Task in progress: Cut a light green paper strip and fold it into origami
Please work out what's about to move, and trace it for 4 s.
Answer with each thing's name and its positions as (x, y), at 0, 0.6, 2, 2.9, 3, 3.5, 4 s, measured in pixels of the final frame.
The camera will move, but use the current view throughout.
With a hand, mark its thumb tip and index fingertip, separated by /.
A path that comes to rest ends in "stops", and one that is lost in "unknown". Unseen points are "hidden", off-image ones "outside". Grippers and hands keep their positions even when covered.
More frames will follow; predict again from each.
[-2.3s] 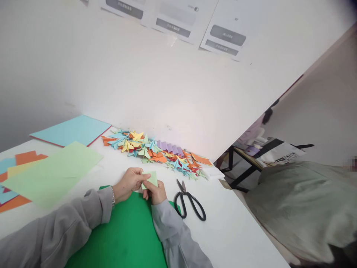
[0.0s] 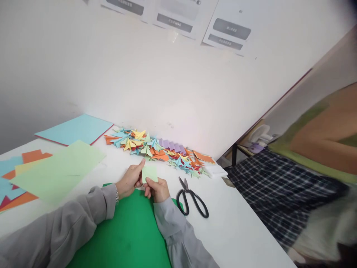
small folded light green paper: (150, 174) (147, 174) (149, 168) (150, 166) (149, 167) (151, 172) (148, 175)
left hand: (146, 161)/(144, 177) (146, 160)/(143, 172) (151, 166)/(149, 161) (151, 168)/(148, 167) (151, 169)/(147, 168) (153, 168)/(152, 171) (151, 165)/(151, 171)
right hand: (146, 177)/(144, 185) (146, 177)/(145, 186) (154, 175)/(152, 172) (153, 173)/(158, 168) (153, 173)/(156, 170) (155, 172)/(153, 168) (153, 174)/(152, 167)

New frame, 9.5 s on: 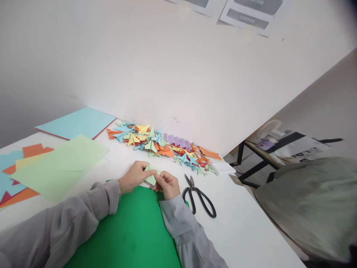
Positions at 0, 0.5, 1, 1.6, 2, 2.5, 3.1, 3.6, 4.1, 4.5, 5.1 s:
small folded light green paper: (151, 176) (150, 176) (150, 176) (152, 178) (152, 178) (154, 179) (155, 179) (154, 180) (154, 168) (157, 172) (156, 173)
left hand: (159, 170)/(152, 175) (158, 169)/(154, 176) (158, 169)/(152, 175) (158, 168)/(150, 175) (156, 164)/(151, 173) (160, 175)/(155, 178) (161, 181)/(157, 181) (159, 181)/(156, 180) (156, 169)/(155, 167) (158, 173)/(157, 169) (158, 170)/(155, 173)
right hand: (155, 173)/(157, 182) (156, 174)/(157, 181) (155, 174)/(158, 180) (154, 174)/(156, 178) (155, 173)/(157, 177) (159, 171)/(159, 173) (161, 169)/(163, 178) (159, 170)/(161, 177) (155, 173)/(157, 181) (152, 175)/(154, 184) (152, 177)/(154, 184)

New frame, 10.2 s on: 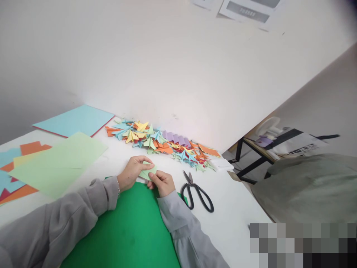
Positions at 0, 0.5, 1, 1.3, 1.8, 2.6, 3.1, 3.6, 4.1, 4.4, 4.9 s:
small folded light green paper: (148, 172) (149, 170) (148, 170) (148, 170) (149, 169) (152, 166) (153, 173) (155, 171) (154, 174) stops
left hand: (155, 165)/(151, 164) (156, 166)/(153, 164) (154, 162)/(152, 162) (155, 165)/(152, 163) (154, 161)/(152, 161) (153, 158)/(154, 162) (156, 166)/(157, 163) (157, 167)/(158, 163) (155, 168)/(157, 164) (155, 167)/(157, 164) (159, 170)/(158, 169)
right hand: (149, 172)/(149, 183) (150, 170)/(152, 184) (149, 170)/(151, 183) (148, 170)/(150, 181) (149, 169)/(151, 181) (153, 168)/(153, 179) (158, 167)/(158, 168) (158, 168)/(159, 164) stops

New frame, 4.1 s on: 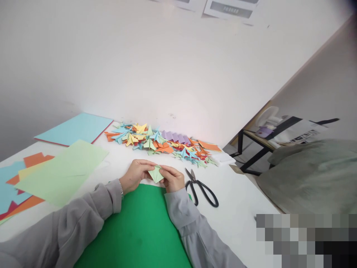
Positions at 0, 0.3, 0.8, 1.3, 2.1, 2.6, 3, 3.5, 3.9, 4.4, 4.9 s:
left hand: (156, 168)/(157, 165) (156, 167)/(157, 164) (160, 170)/(159, 170) (159, 171)/(157, 168) (158, 163)/(157, 169) stops
right hand: (159, 170)/(160, 166) (160, 170)/(160, 167) (160, 169)/(160, 165) (159, 168)/(159, 171) (160, 169)/(159, 170) (161, 168)/(161, 171) (159, 167)/(159, 171) (159, 168)/(159, 173) (160, 167)/(160, 174) (161, 167)/(162, 175) (162, 168)/(162, 172)

